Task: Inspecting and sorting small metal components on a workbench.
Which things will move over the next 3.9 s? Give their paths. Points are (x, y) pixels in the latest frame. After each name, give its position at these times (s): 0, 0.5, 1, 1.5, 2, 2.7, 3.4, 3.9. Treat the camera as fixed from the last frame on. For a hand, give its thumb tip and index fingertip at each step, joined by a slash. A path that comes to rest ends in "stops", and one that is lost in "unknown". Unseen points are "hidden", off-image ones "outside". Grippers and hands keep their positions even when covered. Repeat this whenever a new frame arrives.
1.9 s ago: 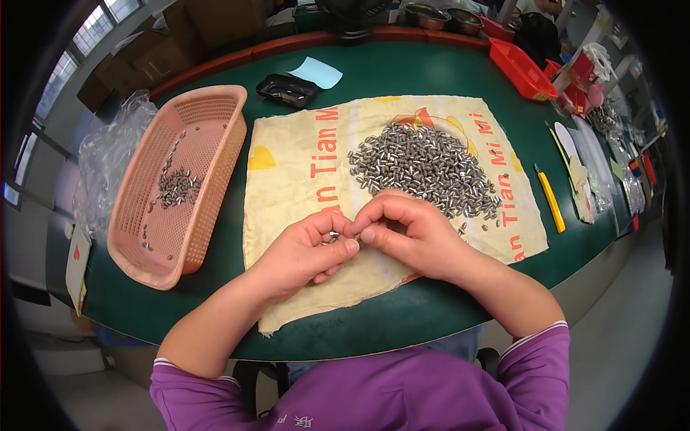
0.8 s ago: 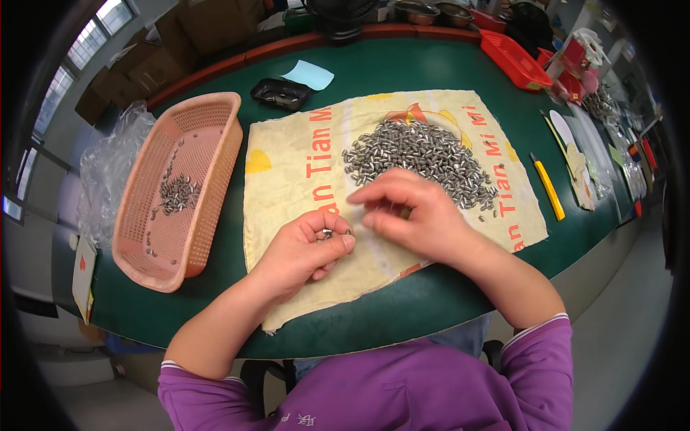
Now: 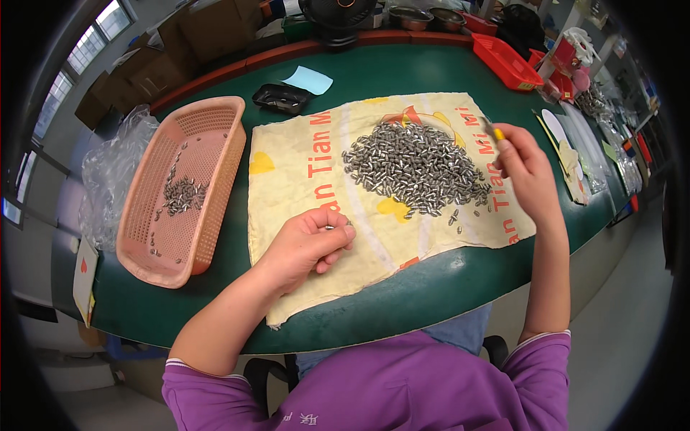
yellow utility knife: (499, 137) (366, 217) (363, 225) (364, 224) (366, 220) (365, 222) (394, 183) (517, 146)
left hand: (349, 229)/(346, 232) (350, 230)/(347, 231) (351, 231)/(347, 232) (351, 232)/(347, 232) (352, 233)/(348, 232) (352, 233)/(347, 234) (349, 232)/(350, 231) (337, 220)/(348, 221)
right hand: (496, 147)/(488, 137) (378, 226)/(354, 211) (373, 232)/(352, 219) (375, 233)/(351, 217) (380, 228)/(359, 212) (379, 231)/(356, 216) (401, 191)/(385, 172) (517, 146)/(517, 136)

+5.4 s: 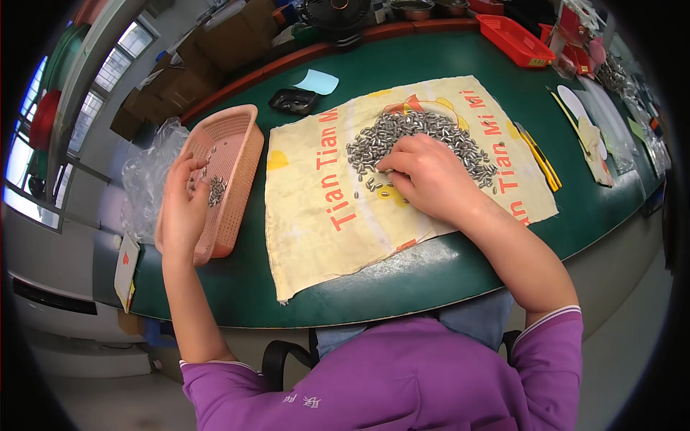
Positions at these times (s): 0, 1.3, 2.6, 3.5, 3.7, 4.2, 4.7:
left hand: (199, 178)/(201, 167) (368, 228)/(370, 188) (365, 239)/(371, 197) (361, 236)/(367, 193) (362, 236)/(368, 192) (363, 238)/(365, 193) (350, 236)/(350, 219)
right hand: (394, 174)/(386, 168) (394, 218)/(386, 209) (390, 219)/(396, 214) (390, 226)/(397, 222) (390, 231)/(393, 222) (389, 229)/(388, 217) (398, 221)/(392, 218)

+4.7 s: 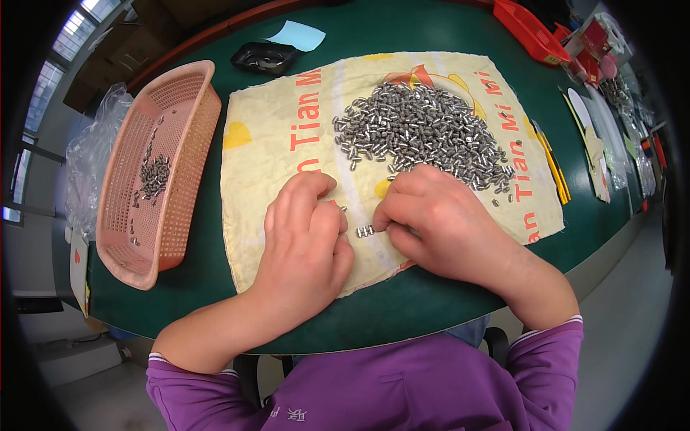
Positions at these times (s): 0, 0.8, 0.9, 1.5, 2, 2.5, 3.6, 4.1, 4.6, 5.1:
small bunch of silver metal pellets: (365, 231) (364, 231) (364, 231) (371, 229) (372, 229) (365, 232) (362, 234) (363, 240) (353, 237) (341, 234)
left hand: (332, 239)/(335, 222) (338, 242)/(342, 230) (340, 242)/(344, 230) (348, 244)/(351, 232) (344, 241)/(346, 227) (341, 240)/(341, 229) (345, 239)/(344, 226) (350, 247)/(349, 232) (319, 224)/(329, 183) (328, 194)/(365, 213)
right hand: (398, 227)/(390, 223) (399, 222)/(390, 221) (399, 222)/(391, 222) (406, 220)/(398, 218) (406, 222)/(398, 219) (398, 227)/(390, 226) (381, 236)/(377, 226) (380, 241)/(379, 230) (372, 252)/(363, 239) (361, 238)/(350, 210)

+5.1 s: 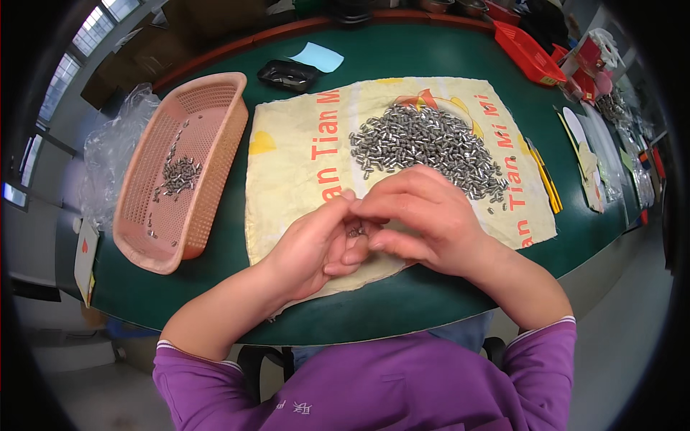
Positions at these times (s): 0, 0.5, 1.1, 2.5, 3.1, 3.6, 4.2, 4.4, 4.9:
small bunch of silver metal pellets: (354, 217) (354, 217) (356, 220) (365, 240) (360, 242) (368, 239) (369, 239) (368, 241) (372, 246)
left hand: (348, 196)/(378, 214) (181, 129)/(174, 109) (352, 228)/(354, 188) (338, 260)/(332, 245) (344, 257)/(339, 249) (348, 257)/(350, 244) (355, 249)/(355, 234) (358, 250)/(354, 236) (358, 260)/(357, 241)
right hand: (376, 233)/(368, 207) (385, 202)/(375, 183) (372, 222)/(373, 211) (389, 242)/(390, 237) (388, 241)/(387, 236) (396, 234)/(397, 230) (388, 240)/(385, 229) (382, 246)/(381, 235) (388, 251)/(385, 237)

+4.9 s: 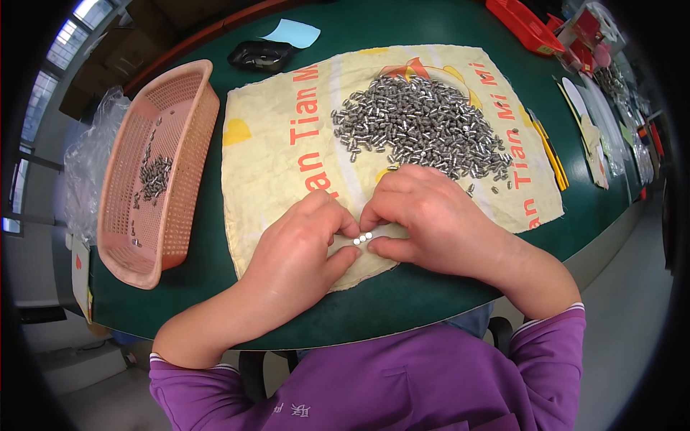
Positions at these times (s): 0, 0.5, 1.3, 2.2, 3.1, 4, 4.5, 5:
small bunch of silver metal pellets: (362, 238) (342, 214) (300, 164) hidden hidden hidden hidden hidden
left hand: (349, 253)/(345, 232) (359, 248)/(371, 231) (286, 159)/(293, 157) (359, 153)/(360, 121) (340, 241)/(346, 210) (346, 241)/(346, 227) (336, 242)/(342, 226) (340, 244)/(341, 228)
right hand: (381, 241)/(376, 226) (397, 171)/(391, 163) (406, 126)/(400, 125) (411, 122)/(401, 116) (390, 219)/(378, 206) (380, 236)/(375, 221) (379, 228)/(379, 218) (378, 239)/(380, 227)

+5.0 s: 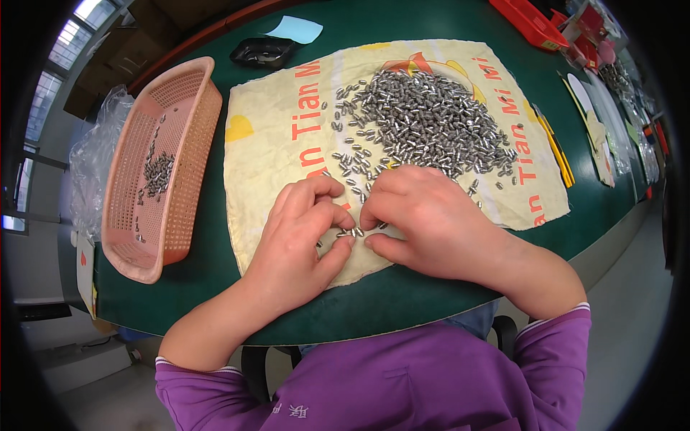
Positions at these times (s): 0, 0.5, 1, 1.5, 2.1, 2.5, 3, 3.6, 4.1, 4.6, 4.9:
right hand: (381, 235)/(382, 224) (382, 232)/(369, 223) (381, 233)/(366, 216) (387, 231)/(388, 224) (388, 225)/(391, 218) (393, 221)/(395, 215) (392, 228)/(394, 224) (385, 231)/(389, 226) (373, 234)/(376, 220) (370, 240)/(370, 227) (378, 242)/(376, 225)

